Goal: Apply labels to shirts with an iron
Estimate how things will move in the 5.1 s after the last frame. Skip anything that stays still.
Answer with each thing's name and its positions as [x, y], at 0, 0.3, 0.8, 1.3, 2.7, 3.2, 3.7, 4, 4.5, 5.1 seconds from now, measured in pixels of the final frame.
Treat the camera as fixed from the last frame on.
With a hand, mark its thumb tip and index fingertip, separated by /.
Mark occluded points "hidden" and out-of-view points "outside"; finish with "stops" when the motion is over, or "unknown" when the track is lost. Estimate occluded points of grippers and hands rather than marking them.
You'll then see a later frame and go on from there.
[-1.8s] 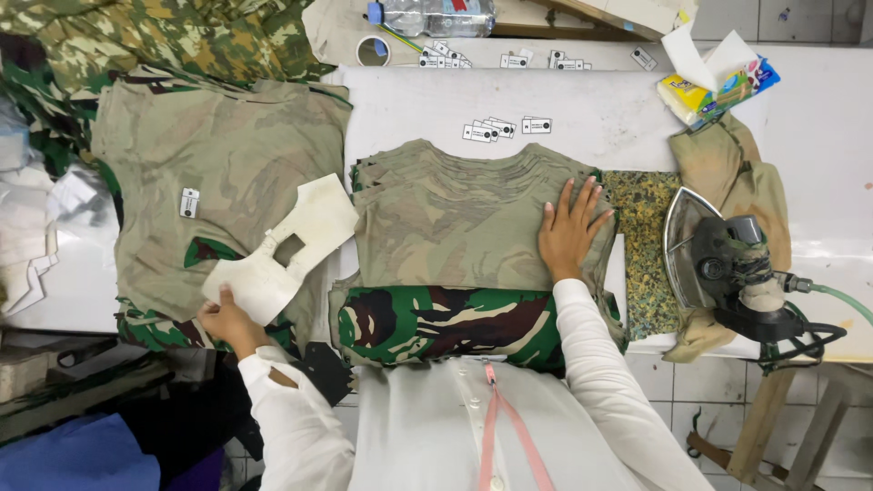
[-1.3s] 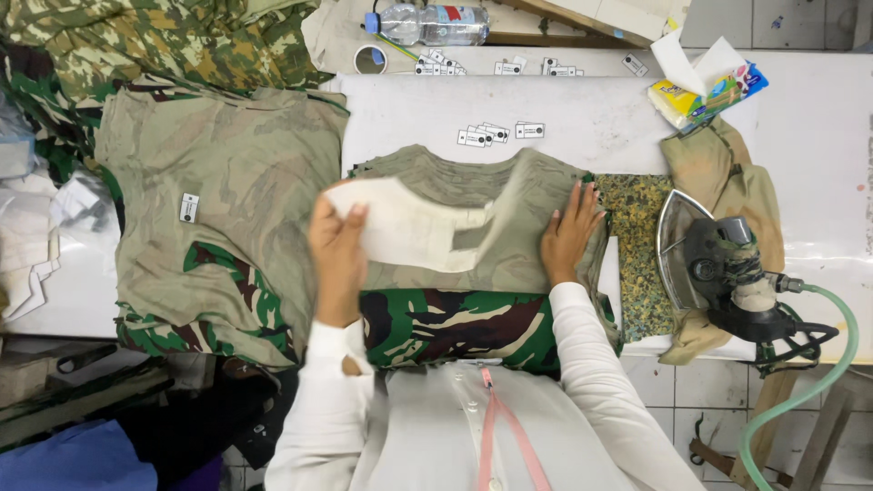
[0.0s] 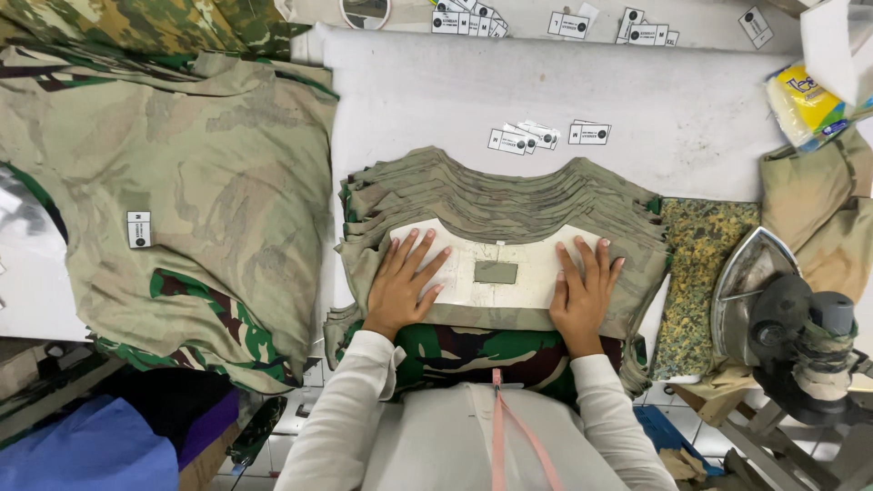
left hand: [443, 284]/[451, 250] [444, 282]/[453, 250] [441, 276]/[452, 246] [350, 227]/[316, 202] [439, 279]/[445, 247] [439, 278]/[445, 245] [456, 299]/[452, 249] [458, 304]/[461, 254] [457, 307]/[460, 258] [457, 309]/[476, 268]
right hand: [562, 273]/[556, 247] [570, 270]/[562, 245] [576, 268]/[563, 242] [574, 267]/[562, 242] [558, 268]/[558, 247] [561, 266]/[558, 244] [555, 277]/[560, 253] [544, 286]/[563, 256] [544, 286]/[564, 255] [500, 159]/[502, 130]

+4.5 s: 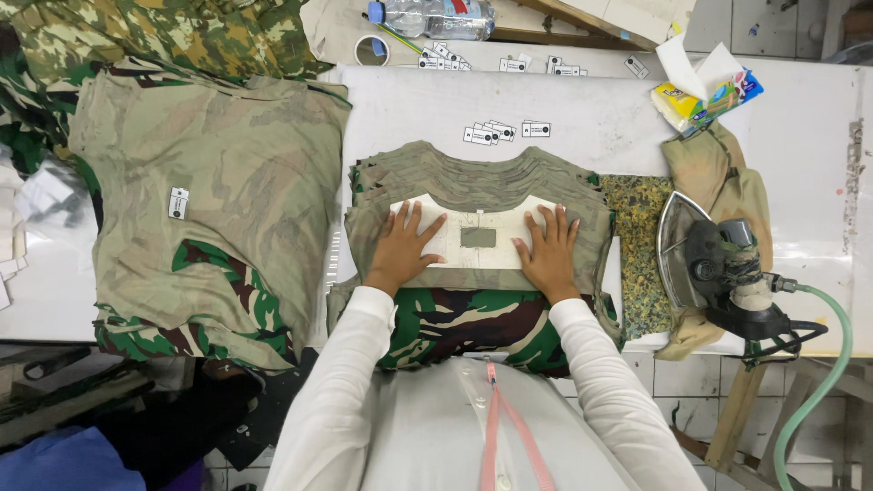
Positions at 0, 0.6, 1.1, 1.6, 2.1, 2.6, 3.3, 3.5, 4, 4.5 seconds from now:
steam iron with green hose: [720, 269] [720, 269] [720, 269] [720, 269] [720, 269] [720, 269] [720, 269] [720, 269] [715, 269] [572, 241]
small white printed label: hidden hidden [495, 136] [477, 115] [503, 190] [472, 237] stops
left hand: [445, 261]/[445, 218] [444, 261]/[458, 223] [442, 261]/[456, 222] [444, 261]/[456, 224] [440, 262]/[454, 225] [441, 262]/[459, 233] stops
right hand: [515, 240]/[527, 216] [471, 150]/[471, 128] [484, 139]/[489, 130] [468, 118]/[474, 103] [506, 185]/[508, 175] [480, 237]/[482, 234] [478, 242]/[498, 228] [497, 236]/[515, 216] [706, 231]/[731, 218] [567, 227]/[578, 205]

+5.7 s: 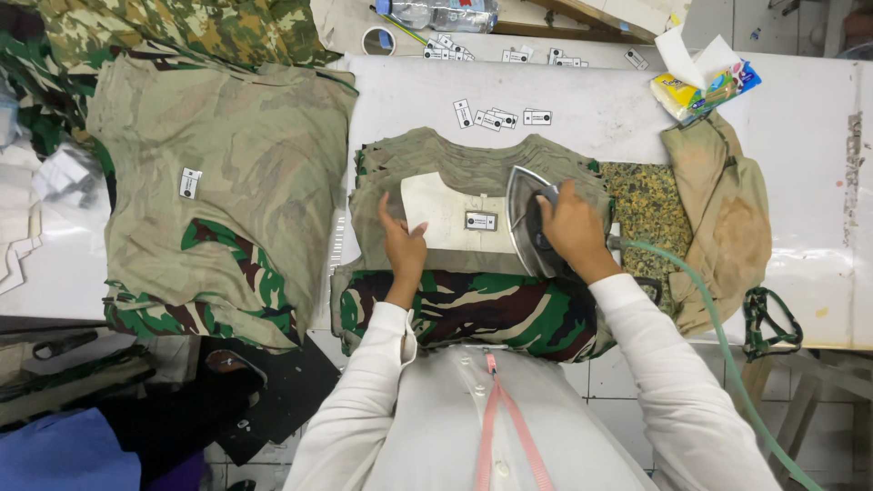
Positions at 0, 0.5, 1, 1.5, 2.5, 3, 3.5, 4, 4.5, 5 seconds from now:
white neckline template with cutout: [479, 222] [294, 220] [297, 220] [297, 220] [297, 220] [297, 220] [297, 220] [297, 220] [297, 220] [261, 199]
steam iron with green hose: [557, 228] [507, 239] [532, 226] [690, 257] stops
camouflage shirt panel: [472, 308] [472, 308] [472, 308] [476, 311] [478, 312] [481, 288] [483, 228] stops
left hand: [420, 225]/[381, 198] [279, 282]/[229, 302] [415, 339]/[431, 330] [417, 343]/[427, 341] [423, 288]/[433, 288] [415, 252]/[407, 272] [438, 179]/[434, 177] [479, 228]/[489, 203] [290, 209]/[247, 203] [208, 227]/[202, 235]
right hand: [542, 199]/[561, 196] [492, 237]/[499, 214] [527, 212]/[533, 192] [681, 231]/[714, 219] [526, 319]/[526, 306] [595, 299]/[580, 279] [531, 184]/[547, 183] [499, 217]/[497, 190] [515, 226]/[507, 203] [546, 211]/[566, 185]

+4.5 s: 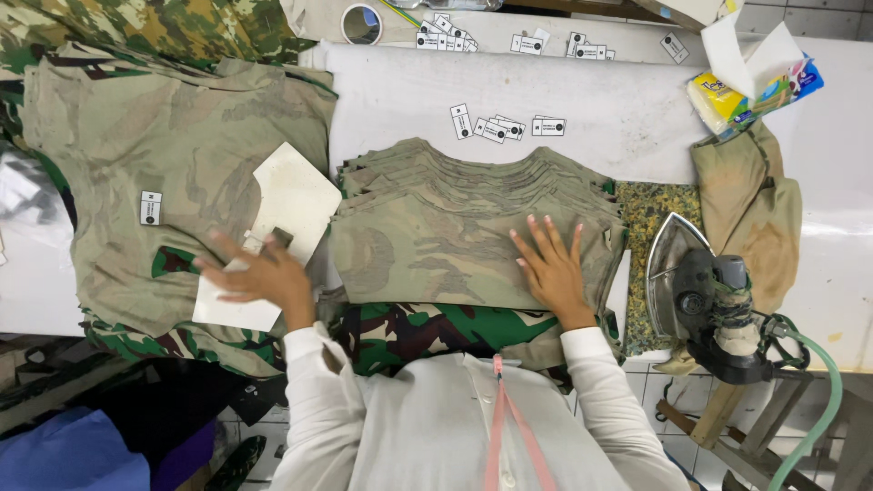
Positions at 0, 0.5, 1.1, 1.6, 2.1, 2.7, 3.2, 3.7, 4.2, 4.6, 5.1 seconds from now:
white neckline template with cutout: [274, 244] [223, 259] [476, 253] stops
left hand: [267, 235]/[216, 234] [160, 306]/[156, 312] [416, 215]/[406, 215] [434, 256]/[437, 224] [434, 256]/[434, 227] [429, 250]/[434, 226] [427, 249]/[433, 225] [426, 250]/[433, 226] [432, 259]/[433, 229] [442, 266]/[443, 226] [435, 269]/[440, 232]
right hand: [517, 259]/[509, 233] [554, 244]/[579, 213] [617, 248]/[641, 226] [525, 248]/[537, 218] [522, 248]/[529, 220] [522, 244]/[530, 218] [520, 246]/[530, 220] [522, 246]/[530, 222] stops

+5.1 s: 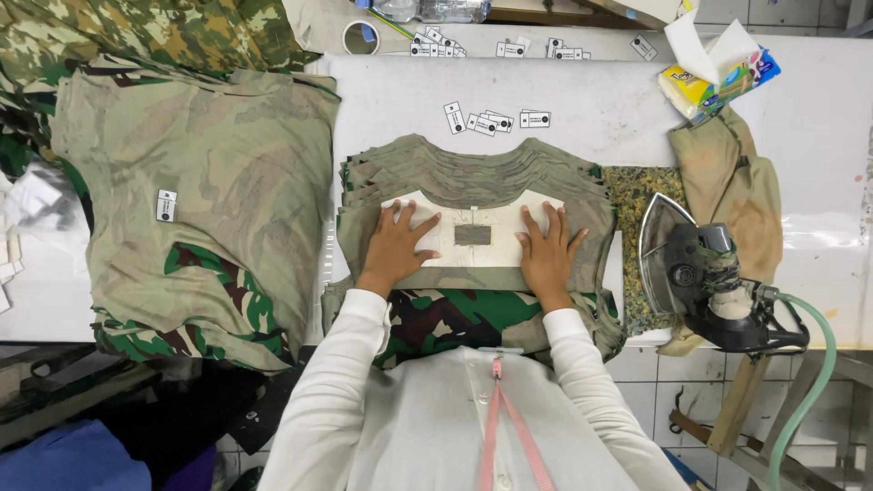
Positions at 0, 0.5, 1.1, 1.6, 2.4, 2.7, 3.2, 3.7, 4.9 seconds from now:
small white printed label: [454, 117] [454, 117] [454, 117] [454, 117] [457, 115] [481, 206] [471, 239] stops
left hand: [435, 254]/[438, 219] [434, 254]/[437, 219] [442, 256]/[439, 216] [442, 256]/[439, 216] [436, 254]/[440, 218] [435, 253]/[439, 219] [440, 257]/[455, 226] [439, 256]/[457, 234] [442, 255]/[462, 232]
right hand: [518, 233]/[524, 211] [516, 233]/[522, 211] [522, 231]/[524, 210] [523, 231]/[524, 211] [461, 121]/[456, 106] [485, 196]/[484, 191] [484, 238]/[486, 237] [484, 237]/[496, 236] [681, 252]/[733, 220]

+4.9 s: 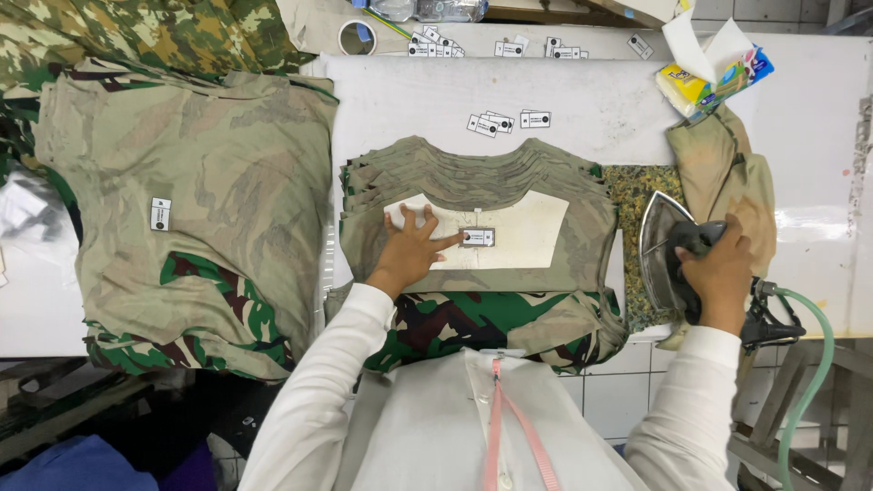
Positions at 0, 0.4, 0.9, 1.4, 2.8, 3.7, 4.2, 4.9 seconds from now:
white neckline template with cutout: [476, 237] [478, 236] [475, 236] [476, 235] [251, 242] stops
steam iron with green hose: [698, 266] [676, 260] [529, 238] [520, 240] [557, 227] [716, 257] stops
left hand: [443, 257]/[462, 234] [441, 257]/[462, 234] [444, 256]/[461, 233] [444, 257]/[461, 233] [325, 312]/[307, 296] [484, 363]/[476, 325] [395, 376]/[406, 373] [556, 380]/[555, 382]
right hand: [680, 249]/[731, 216] [676, 247]/[695, 229] [529, 247]/[528, 209] [499, 235]/[518, 215] [563, 208]/[569, 183] [584, 302]/[584, 298] [580, 386]/[581, 385] [584, 336]/[587, 335]

